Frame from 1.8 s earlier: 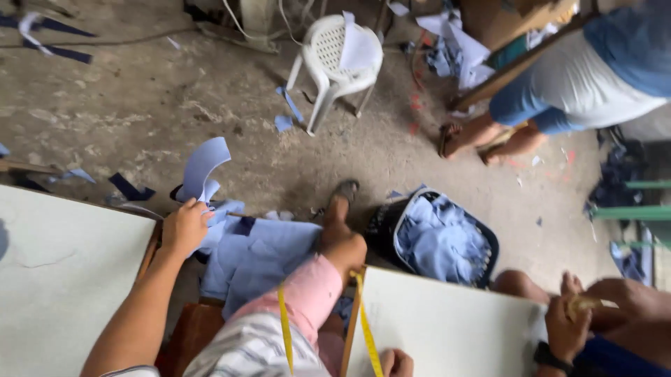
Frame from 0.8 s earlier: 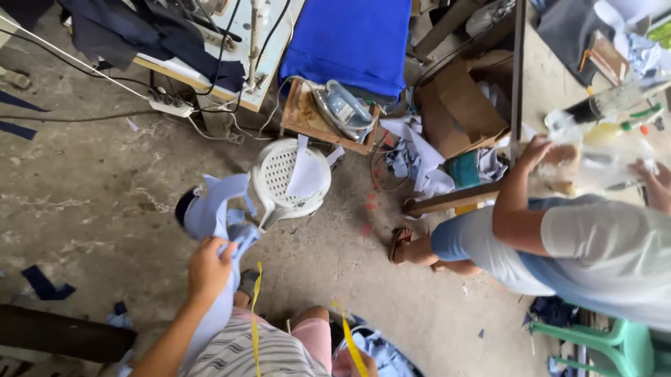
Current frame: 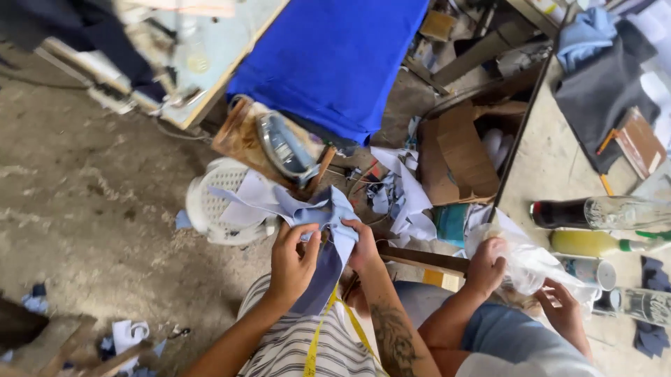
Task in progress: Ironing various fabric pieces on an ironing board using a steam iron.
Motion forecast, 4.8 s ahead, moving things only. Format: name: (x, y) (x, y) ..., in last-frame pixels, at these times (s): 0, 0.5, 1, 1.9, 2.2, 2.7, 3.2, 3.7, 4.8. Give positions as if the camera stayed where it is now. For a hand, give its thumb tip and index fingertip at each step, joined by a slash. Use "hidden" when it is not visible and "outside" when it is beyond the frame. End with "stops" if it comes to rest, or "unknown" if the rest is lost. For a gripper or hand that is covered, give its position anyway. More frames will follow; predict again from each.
light blue and navy fabric panel with white tab: (309, 218) (391, 30) outside (345, 60) (339, 55) outside (346, 50) (345, 44) (355, 6)
light blue and navy fabric panel: (327, 262) (477, 115) (595, 84) outside stops
left hand: (318, 232)/(319, 229) (410, 15)/(405, 11) outside (309, 83)/(309, 77) (308, 85)/(308, 82) (322, 17)/(319, 16) (344, 110)/(337, 114) (344, 111)/(341, 120) (319, 54)/(321, 61)
right hand: (341, 221)/(335, 225) (516, 124)/(521, 134) (627, 93)/(639, 87) (410, 56)/(405, 71) (412, 29)/(411, 34) outside outside/(411, 1) outside outside

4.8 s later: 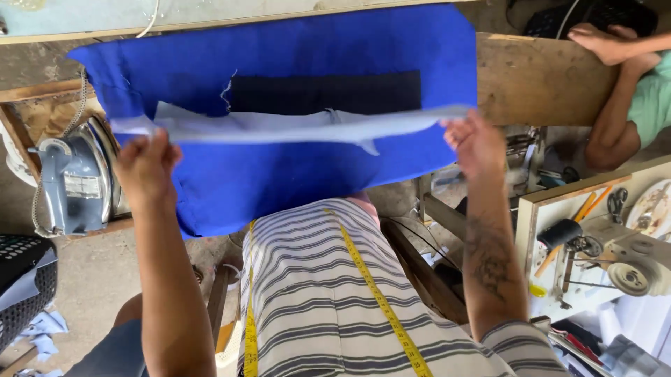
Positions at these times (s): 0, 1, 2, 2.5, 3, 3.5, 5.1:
light blue and navy fabric panel with white tab: (294, 117) (310, 130) (317, 130) stops
left hand: (160, 134)/(155, 143) (205, 179)/(199, 187) (313, 162)/(321, 142) (327, 163)/(340, 148) (354, 166)/(371, 152) (358, 173)/(376, 158) unknown
right hand: (473, 114)/(472, 120) (424, 156)/(431, 155) (440, 156)/(438, 156) (405, 176)/(400, 162) (388, 186)/(391, 162) (399, 182)/(402, 160) (428, 182)/(422, 176)

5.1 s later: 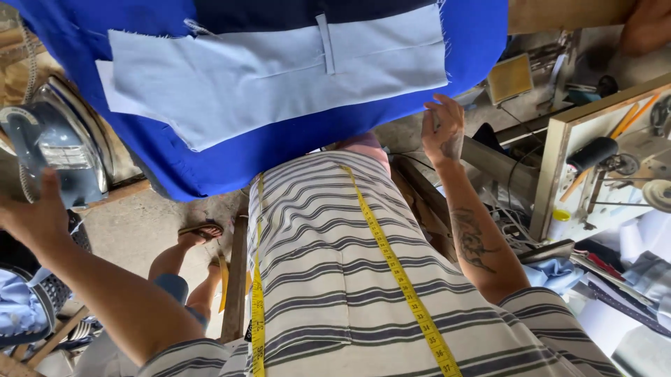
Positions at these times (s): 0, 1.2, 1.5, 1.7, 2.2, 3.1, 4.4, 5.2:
blue and chrome steam iron: (58, 149) (317, 65) (444, 58) (472, 67) (471, 70) (418, 95) (483, 66) (462, 87)
right hand: (431, 110)/(424, 104) (312, 161)/(335, 81) (439, 98)/(449, 53) (466, 107)/(471, 53) (481, 59)/(477, 101) (443, 79)/(450, 117) (491, 51)/(503, 80) (467, 86)/(491, 104)

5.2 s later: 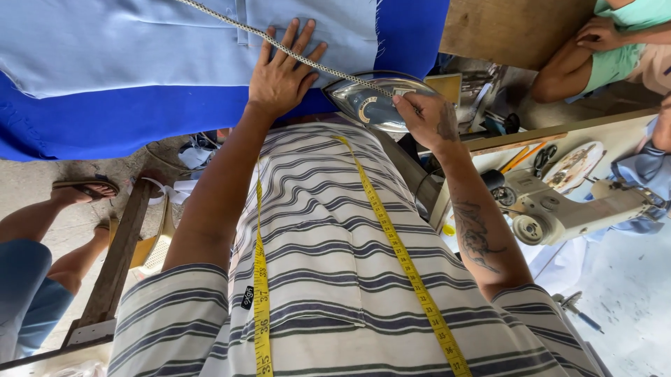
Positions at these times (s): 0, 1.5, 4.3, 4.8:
blue and chrome steam iron: (380, 101) (365, 92) (232, 104) (210, 103)
left hand: (320, 72)/(327, 42) (278, 76)/(275, 47) unknown
right hand: (395, 97)/(414, 121) (369, 110)/(406, 111) (241, 133)/(259, 116) (216, 127)/(242, 121)

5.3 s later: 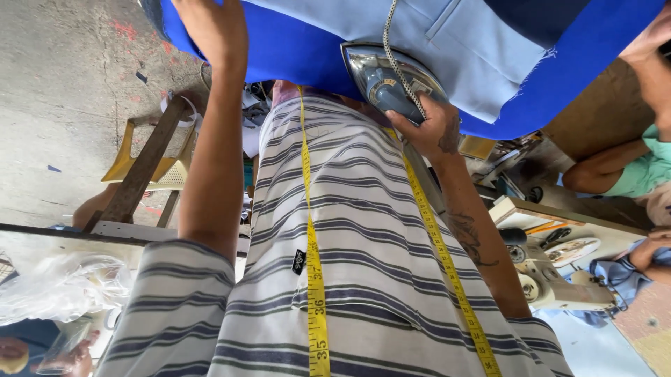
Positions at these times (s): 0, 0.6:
left hand: outside/(216, 3) (254, 10)/(239, 7)

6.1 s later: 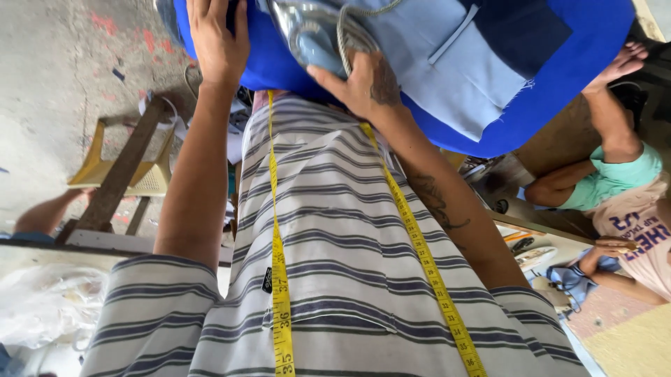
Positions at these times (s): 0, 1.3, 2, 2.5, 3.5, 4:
blue and chrome steam iron: (320, 40) (356, 32) (380, 39) (474, 67) (386, 79) (408, 92)
left hand: outside outside/(251, 3) outside/(250, 4) (298, 0)/outside (340, 20)/outside (338, 21)/outside
right hand: (311, 68)/(335, 52) (343, 60)/(358, 50) (372, 59)/(388, 56) (467, 84)/(471, 105) (378, 105)/(387, 97) (402, 107)/(414, 112)

